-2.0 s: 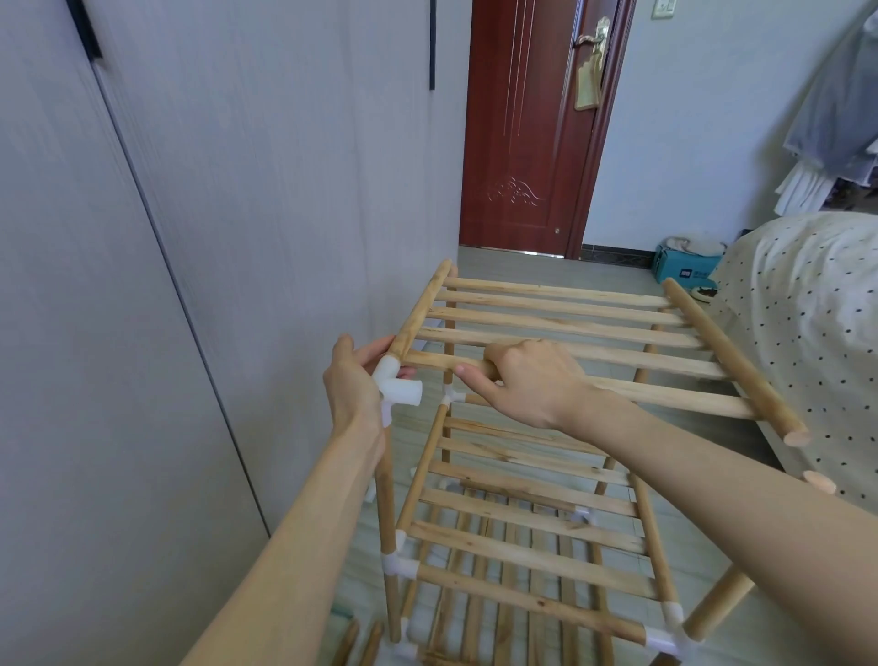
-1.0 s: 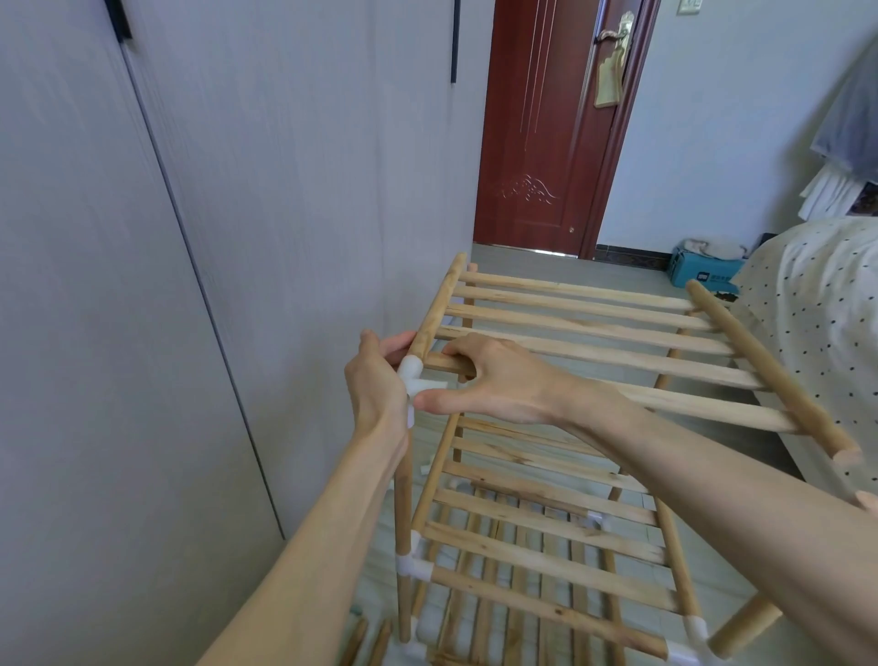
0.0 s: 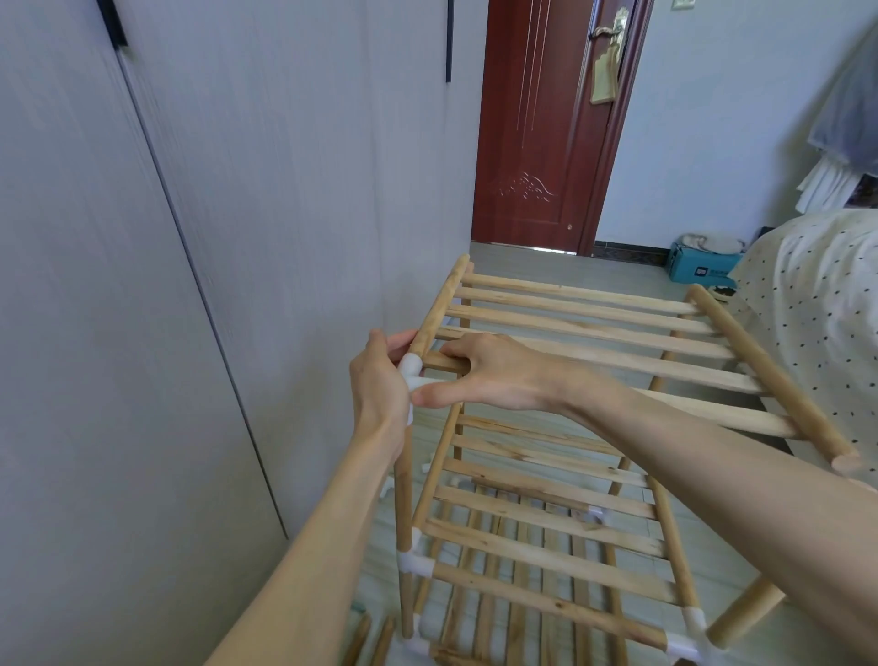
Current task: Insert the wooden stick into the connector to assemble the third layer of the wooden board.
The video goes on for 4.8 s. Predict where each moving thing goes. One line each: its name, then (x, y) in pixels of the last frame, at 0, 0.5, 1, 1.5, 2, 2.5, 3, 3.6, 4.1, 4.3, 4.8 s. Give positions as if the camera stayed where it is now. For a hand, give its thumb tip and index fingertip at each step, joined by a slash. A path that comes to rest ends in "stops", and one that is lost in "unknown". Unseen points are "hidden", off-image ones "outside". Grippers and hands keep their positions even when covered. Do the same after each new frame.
wooden slatted rack: (569, 474) (565, 469) (567, 481) (584, 485) (577, 490) (568, 490) (583, 492) (619, 488) stops
left hand: (372, 332)/(423, 331) (410, 346)/(431, 330) (564, 432)/(588, 401) outside/(862, 497) (852, 525)/(742, 480) (840, 512)/(740, 475) (766, 494)/(721, 453) (520, 485)/(553, 422) (306, 589)/(318, 536) (296, 605)/(303, 562) (356, 541)/(366, 495)
right hand: (407, 394)/(429, 391) (424, 403)/(422, 377) (662, 497)/(587, 426) outside outside outside outside (770, 568)/(773, 532) (386, 601)/(382, 597) (363, 564)/(373, 549) (393, 603)/(402, 573)

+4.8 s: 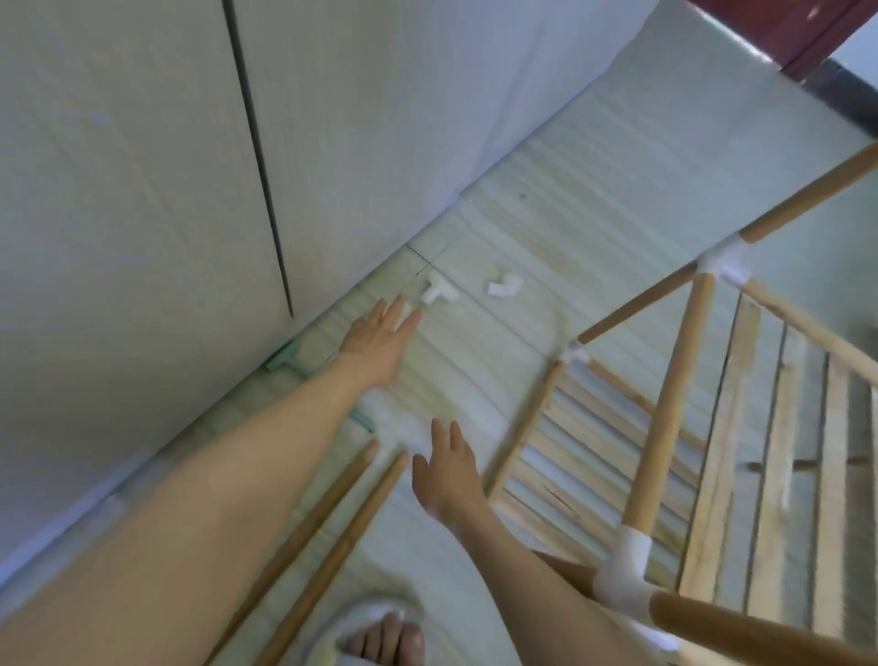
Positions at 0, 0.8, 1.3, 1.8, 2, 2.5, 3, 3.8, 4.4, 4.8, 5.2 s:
wooden slatted rack: (727, 439) (727, 439) (727, 439) (727, 439) (727, 439) (727, 439) (770, 446) (777, 442) (784, 437) (803, 439) (792, 433)
white three-way plastic connector: (405, 312) (380, 323) (517, 170) hidden hidden hidden hidden hidden hidden hidden hidden
left hand: (385, 350)/(414, 298) (389, 319)/(377, 306) (565, 158)/(518, 133) unknown
right hand: (417, 447)/(434, 413) (413, 405)/(432, 392) (494, 408)/(461, 393) unknown

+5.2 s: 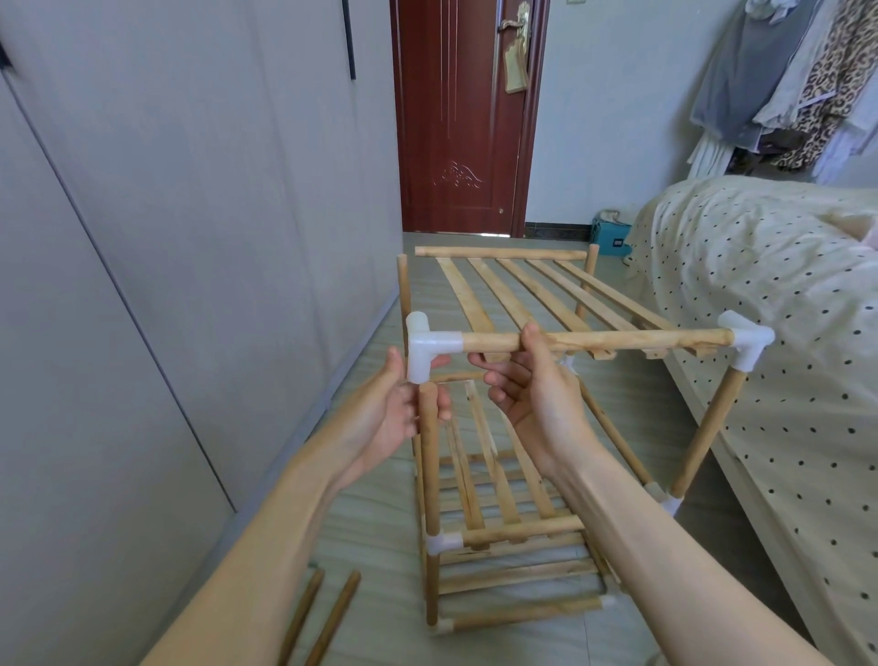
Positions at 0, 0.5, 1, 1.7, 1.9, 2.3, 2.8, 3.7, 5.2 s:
white three-way plastic connector: (425, 345) (420, 371) (435, 372) (454, 380) (456, 391) (479, 409) (503, 425) (486, 401) (457, 369)
left hand: (396, 344)/(450, 360) (440, 333)/(439, 367) (465, 313)/(486, 343) (481, 336)/(490, 348) (467, 342)/(469, 332) (522, 336)/(549, 363) (535, 339)/(570, 379) (520, 433)/(521, 417) (433, 319)/(461, 358)
right hand: (522, 324)/(485, 343) (567, 329)/(531, 355) (568, 344)/(554, 353) (590, 333)/(564, 349) (623, 318)/(589, 335) (636, 330)/(619, 346) (615, 347)/(613, 354) (604, 337)/(577, 357) (582, 338)/(563, 350)

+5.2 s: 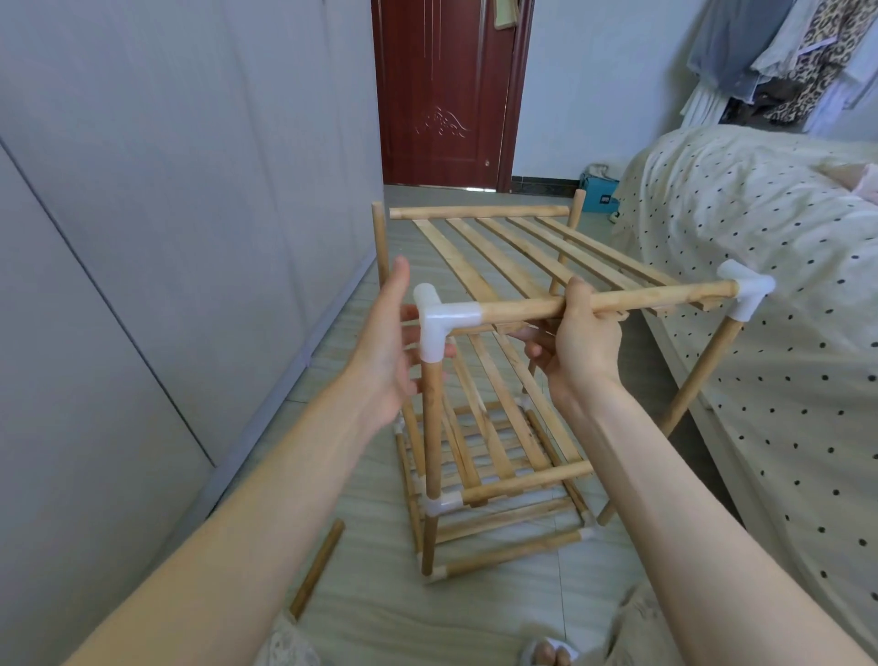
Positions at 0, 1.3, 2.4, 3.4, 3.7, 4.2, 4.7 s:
wooden slatted rack: (514, 378) (516, 378) (532, 369) (557, 344) (544, 353) (552, 369) (552, 369)
white three-way plastic connector: (439, 319) (432, 345) (630, 192) stops
round wooden stick: (316, 570) (316, 570) (316, 570) (316, 570) (316, 570) (295, 604) (304, 505)
left hand: (413, 260)/(442, 304) (447, 292)/(442, 306) (410, 333)/(368, 281) (393, 398)/(402, 388) (298, 506)/(305, 501) (304, 597)/(301, 587) (326, 501)/(333, 481)
right hand: (570, 282)/(550, 295) (550, 287)/(528, 304) (745, 300)/(745, 282) (436, 417)/(454, 416) (403, 432)/(423, 396) (435, 463)/(439, 421) (444, 454)/(441, 410)

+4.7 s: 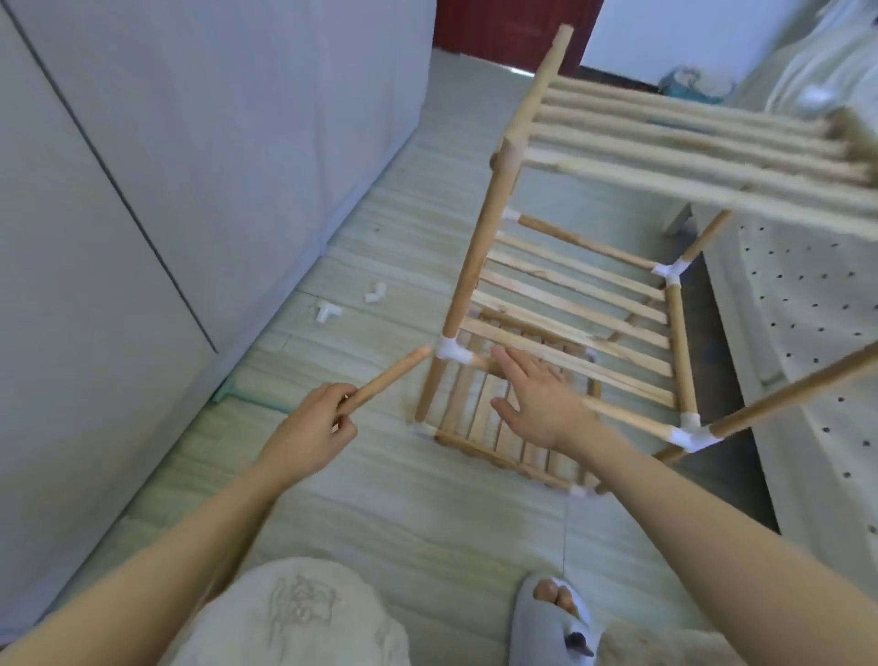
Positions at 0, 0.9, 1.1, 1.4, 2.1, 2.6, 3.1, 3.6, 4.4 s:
wooden slatted rack: (610, 302) (566, 304) (560, 305) (563, 300) (565, 302) (580, 310) (594, 310) stops
round wooden stick: (322, 419) (535, 257) (584, 204) (605, 220) (632, 220) (627, 226) (674, 209) stops
left hand: (347, 419)/(356, 397) (655, 262)/(668, 219) (729, 227)/(746, 189) (722, 246)/(754, 223) outside/(813, 244) (846, 260)/(864, 220) (553, 301)/(607, 290) (257, 392)/(273, 366) (272, 408)/(267, 390)
right hand: (490, 392)/(491, 341) outside outside outside outside outside (631, 379)/(618, 377) (339, 356)/(349, 347) (314, 320)/(309, 294)

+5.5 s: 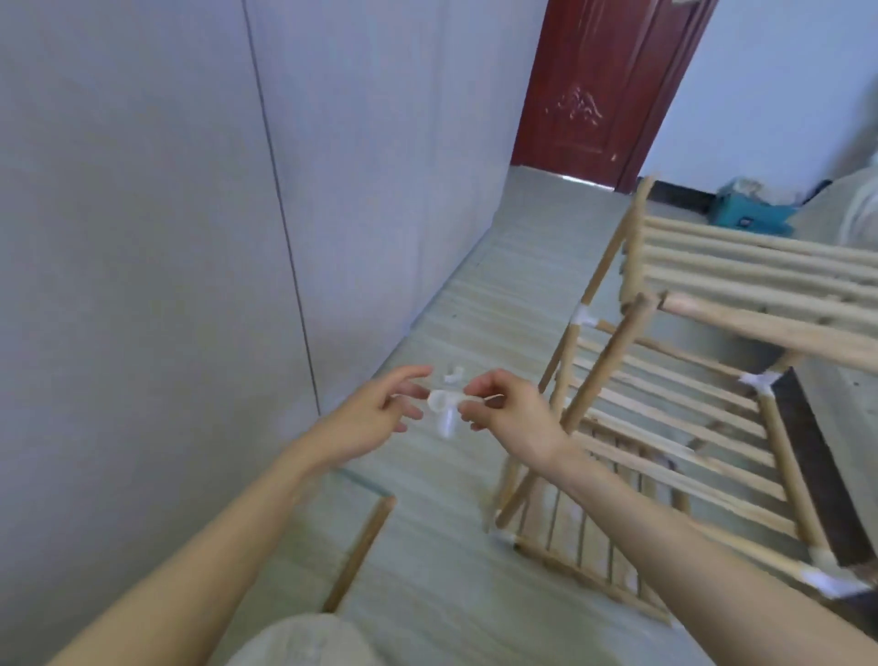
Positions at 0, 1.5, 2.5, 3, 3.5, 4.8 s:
wooden slatted rack: (693, 405) (693, 405) (706, 421) (704, 418) (713, 417) (658, 369)
white three-way plastic connector: (446, 408) (652, 263) (688, 279) (684, 273) (679, 288) (679, 288)
round wooden stick: (782, 330) (814, 359) (858, 363) (867, 355) (862, 368) outside
left hand: (404, 396)/(434, 368) (656, 279)/(690, 244) (674, 246)/(710, 280) (664, 279)/(683, 294) (634, 274)/(656, 286) (870, 400)/(774, 388)
right hand: (460, 405)/(467, 396) (797, 295)/(728, 296) (840, 299)/(774, 297) (825, 285)/(784, 287) (811, 301)/(783, 310) outside

